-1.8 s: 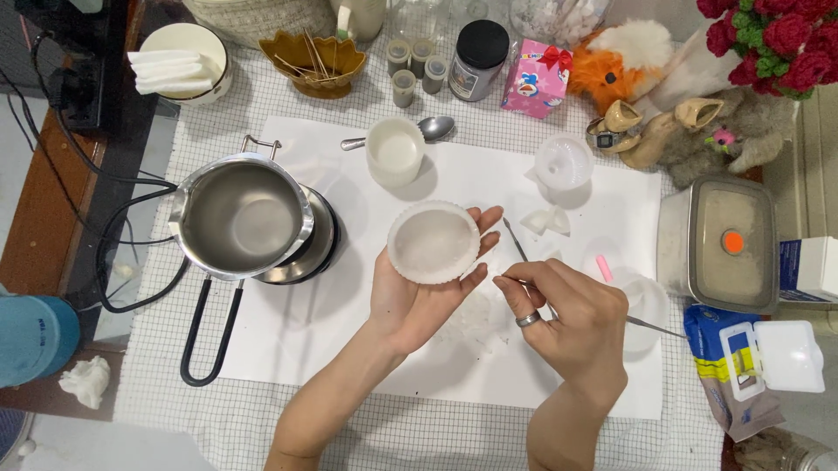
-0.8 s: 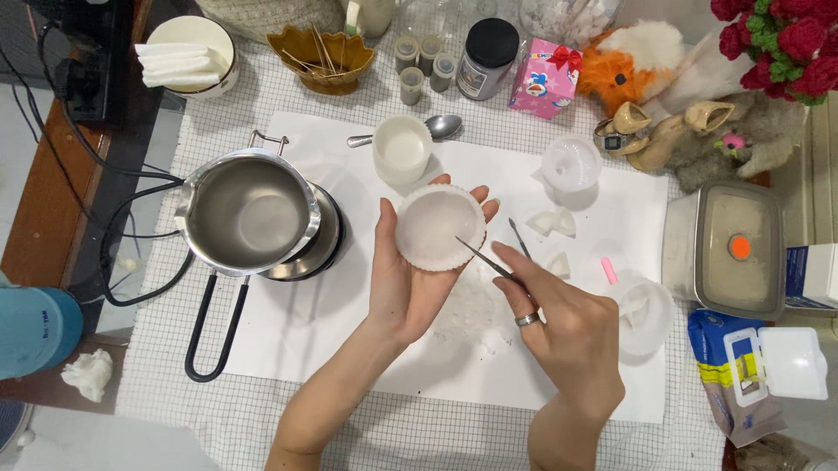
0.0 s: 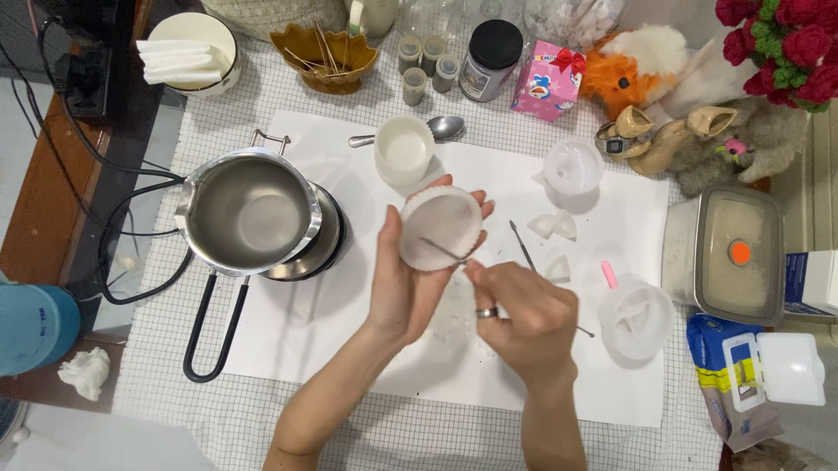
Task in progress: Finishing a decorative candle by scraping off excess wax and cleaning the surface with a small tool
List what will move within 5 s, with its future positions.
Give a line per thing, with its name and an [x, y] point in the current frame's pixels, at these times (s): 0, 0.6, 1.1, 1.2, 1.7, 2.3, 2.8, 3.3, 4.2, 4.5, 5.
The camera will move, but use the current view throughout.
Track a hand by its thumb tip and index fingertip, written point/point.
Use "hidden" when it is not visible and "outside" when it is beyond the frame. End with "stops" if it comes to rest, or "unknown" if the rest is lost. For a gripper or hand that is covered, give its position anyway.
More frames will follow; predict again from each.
white ribbed wax candle lid with knob: [439, 228] [423, 232] [427, 232] [406, 224] [421, 226] [388, 216] [393, 217] [412, 223] [417, 229] [404, 224] [409, 226]
metal carving tool with flat blade: [504, 285] [482, 288] [491, 278] [459, 287] [461, 283] [439, 286] [446, 281] [473, 269] [501, 259] [470, 272] [477, 268]
left hand: [393, 207]/[449, 183] [376, 205]/[434, 183] [384, 206]/[435, 176] [360, 198]/[416, 173] [378, 198]/[432, 178] [340, 189]/[395, 166] [346, 192]/[398, 170] [366, 197]/[420, 173] [372, 198]/[429, 184] [363, 195]/[419, 180] [368, 201]/[423, 183]
right hand: [489, 273]/[486, 297] [449, 274]/[454, 288] [465, 261]/[464, 277] [430, 273]/[431, 290] [434, 268]/[433, 281] [417, 270]/[415, 288] [418, 265]/[416, 279] [447, 250]/[448, 262] [477, 241]/[476, 250] [437, 259]/[440, 270] [451, 253]/[450, 265]

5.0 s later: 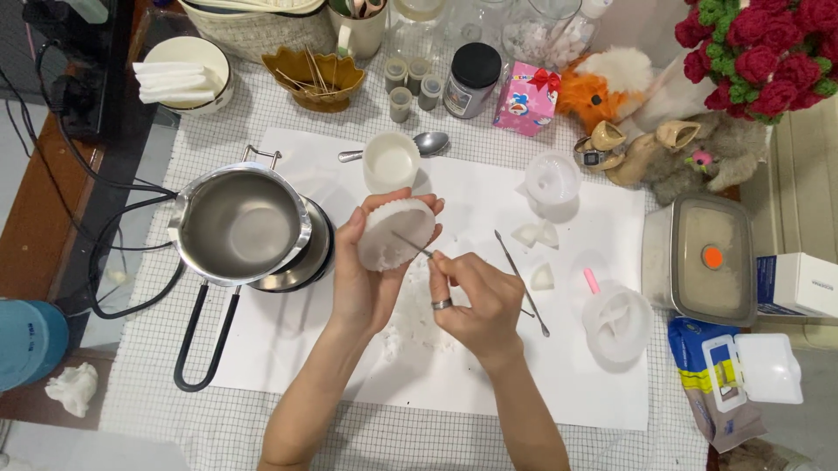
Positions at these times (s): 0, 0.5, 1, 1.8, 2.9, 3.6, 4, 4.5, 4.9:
white ribbed wax candle lid with knob: [395, 234] [406, 238] [423, 237] [408, 242] [405, 239] [411, 247] [402, 241] [387, 240] [411, 247]
metal carving tool with flat blade: [461, 273] [497, 276] [505, 268] [482, 273] [497, 270] [481, 271] [469, 285] [450, 294] [481, 278]
left hand: [356, 211]/[408, 193] [364, 210]/[415, 194] [379, 213]/[417, 177] [376, 209]/[412, 196] [374, 202]/[411, 190] [382, 212]/[420, 200] [370, 207]/[408, 195] [353, 206]/[391, 194] [384, 211]/[421, 202]
right hand: [437, 260]/[436, 271] [460, 256]/[465, 264] [481, 248]/[478, 257] [458, 257]/[456, 268] [468, 249]/[467, 255] [451, 260]/[456, 268] [432, 275]/[435, 283] [415, 280]/[420, 300] [453, 261]/[448, 277]

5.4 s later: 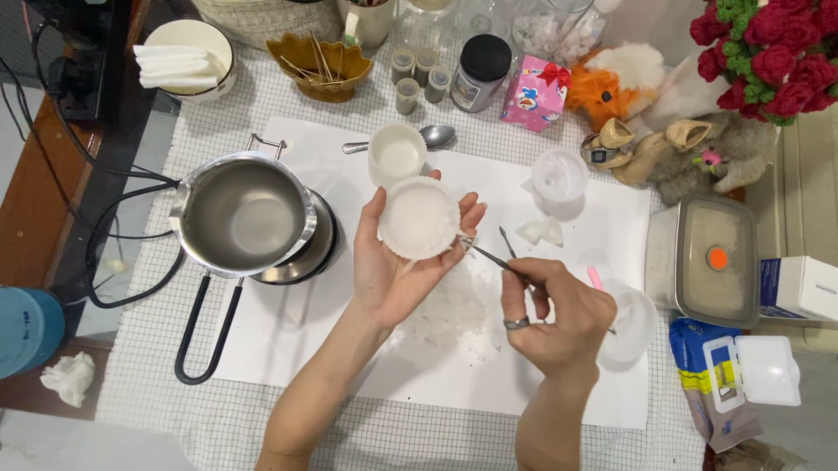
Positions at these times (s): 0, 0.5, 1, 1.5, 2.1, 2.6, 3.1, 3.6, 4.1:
white ribbed wax candle lid with knob: [419, 218] [442, 235] [463, 246] [463, 254] [454, 247] [443, 220] [399, 251] [450, 237] [443, 244]
metal carving tool with flat blade: [536, 284] [547, 287] [597, 299] [597, 312] [595, 339] [592, 337] [600, 336] [596, 318] hidden
left hand: [383, 188]/[439, 175] [431, 218]/[462, 193] [487, 248]/[485, 189] [464, 272]/[489, 216] [467, 246]/[457, 192] [428, 210]/[442, 202] [432, 263]/[460, 224] [434, 206]/[452, 226] [427, 213]/[424, 250]
right hand: [509, 269]/[513, 269] [513, 264]/[519, 275] [554, 275]/[561, 282] [551, 284]/[536, 285] [525, 304]/[499, 277] [540, 308]/[503, 250] [501, 300]/[520, 314] [504, 288]/[529, 300] [575, 269]/[555, 278]

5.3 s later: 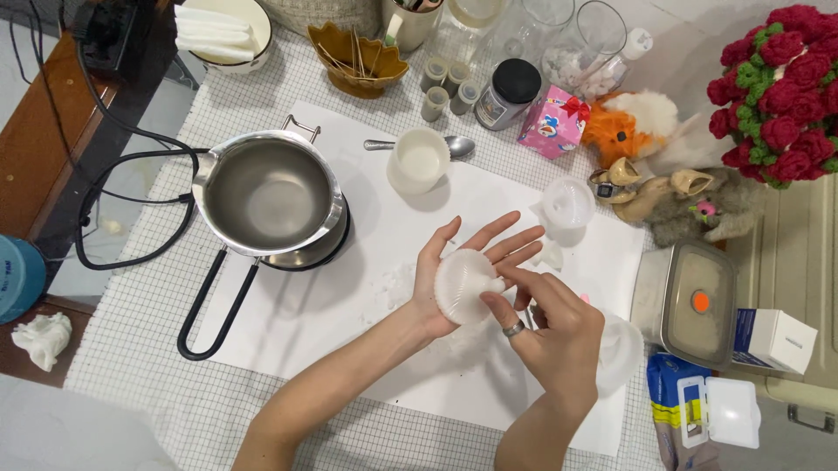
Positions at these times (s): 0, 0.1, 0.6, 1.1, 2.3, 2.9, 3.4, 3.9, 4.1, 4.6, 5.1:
white ribbed wax candle lid with knob: [467, 285] [472, 286] [483, 278] [562, 259] [475, 298] [513, 294] [503, 260] [515, 251] [509, 255] [504, 259] [509, 272]
metal carving tool with flat blade: hidden hidden [568, 317] hidden [542, 319] hidden hidden hidden [622, 344] [579, 328] [575, 329]
left hand: [464, 218]/[518, 215] [470, 222]/[519, 220] [469, 220]/[524, 221] [496, 249]/[528, 248] [438, 214]/[458, 220] [476, 242]/[489, 205] [485, 238]/[501, 236] [511, 283]/[540, 241] [519, 280]/[528, 226] [526, 275]/[525, 214] [535, 296]/[539, 251]
right hand: [487, 292]/[499, 276] [494, 287]/[505, 286] [492, 295]/[516, 261] [574, 259]/[592, 257] [475, 308]/[469, 294] [543, 269]/[544, 280] [588, 273]/[554, 244] [640, 306]/[624, 281] [592, 304]/[613, 299] [560, 307]/[556, 300] [550, 311]/[556, 323]

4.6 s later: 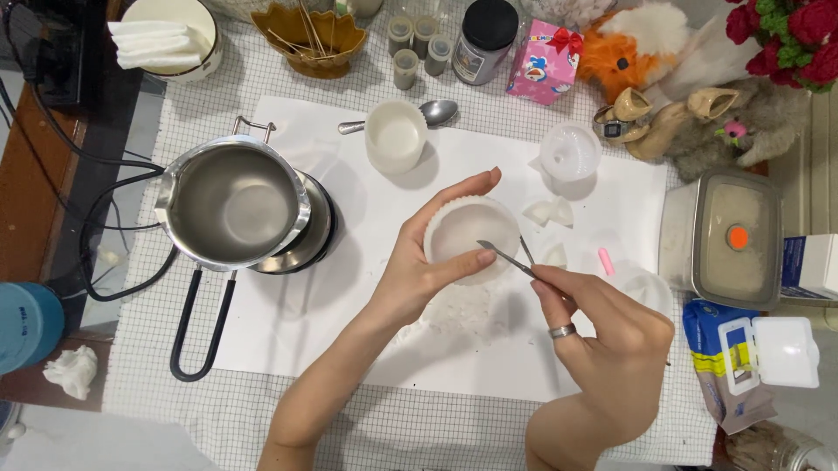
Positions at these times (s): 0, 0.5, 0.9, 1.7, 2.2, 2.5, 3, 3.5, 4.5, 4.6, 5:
white ribbed wax candle lid with knob: [471, 238] [480, 251] [473, 243] [455, 234] [455, 230] [455, 230] [446, 221] [466, 231] [448, 223] [442, 221] [453, 218]
metal carving tool with flat blade: [571, 301] [568, 301] [569, 295] [549, 279] [548, 274] [546, 272] [539, 267] [546, 282] [527, 262] [523, 260] [535, 270]
left hand: [496, 254]/[490, 182] [512, 274]/[511, 222] [508, 259]/[506, 219] [492, 244]/[484, 213] [490, 237]/[475, 197] [491, 238]/[478, 201] [478, 227]/[455, 185] [498, 247]/[481, 180] [480, 226]/[456, 188] [481, 228]/[456, 191] [489, 234]/[468, 178]
right hand: [548, 279]/[541, 272] [537, 285]/[546, 297] [535, 272]/[537, 290] [522, 258]/[522, 278] [513, 251]/[520, 266] [511, 251]/[518, 266] [507, 240]/[512, 255] [511, 260]/[522, 272] [498, 243]/[506, 257] [495, 239]/[502, 253] [498, 252]/[510, 264]

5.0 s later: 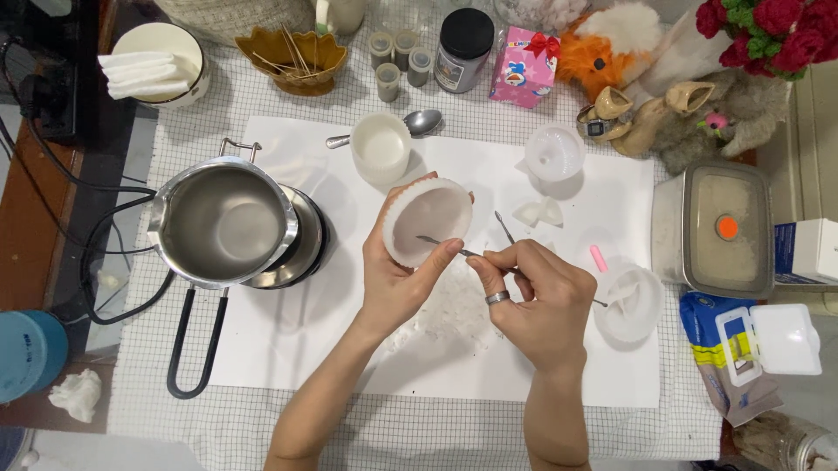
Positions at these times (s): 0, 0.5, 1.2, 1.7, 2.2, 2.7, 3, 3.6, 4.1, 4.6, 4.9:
metal carving tool with flat blade: [512, 268] [517, 252] [509, 258] [511, 265] [506, 254] [514, 258] [510, 257] [508, 257] [518, 264] [535, 249] [563, 262]
left hand: [464, 236]/[438, 183] [457, 227]/[432, 199] [462, 235]/[436, 202] [451, 239]/[418, 169] [461, 229]/[433, 197] [465, 239]/[443, 205] [473, 235]/[435, 184] [462, 229]/[430, 199] [467, 237]/[438, 195] [460, 227]/[445, 196] [424, 206]/[424, 194]
right hand: [475, 253]/[487, 264] [488, 229]/[497, 245] [478, 242]/[487, 253] [476, 251]/[487, 262] [477, 236]/[484, 249] [482, 243]/[491, 254] [477, 240]/[487, 255] [475, 235]/[483, 251] [477, 248]/[492, 261] [504, 229]/[518, 245] [534, 242]/[550, 255]

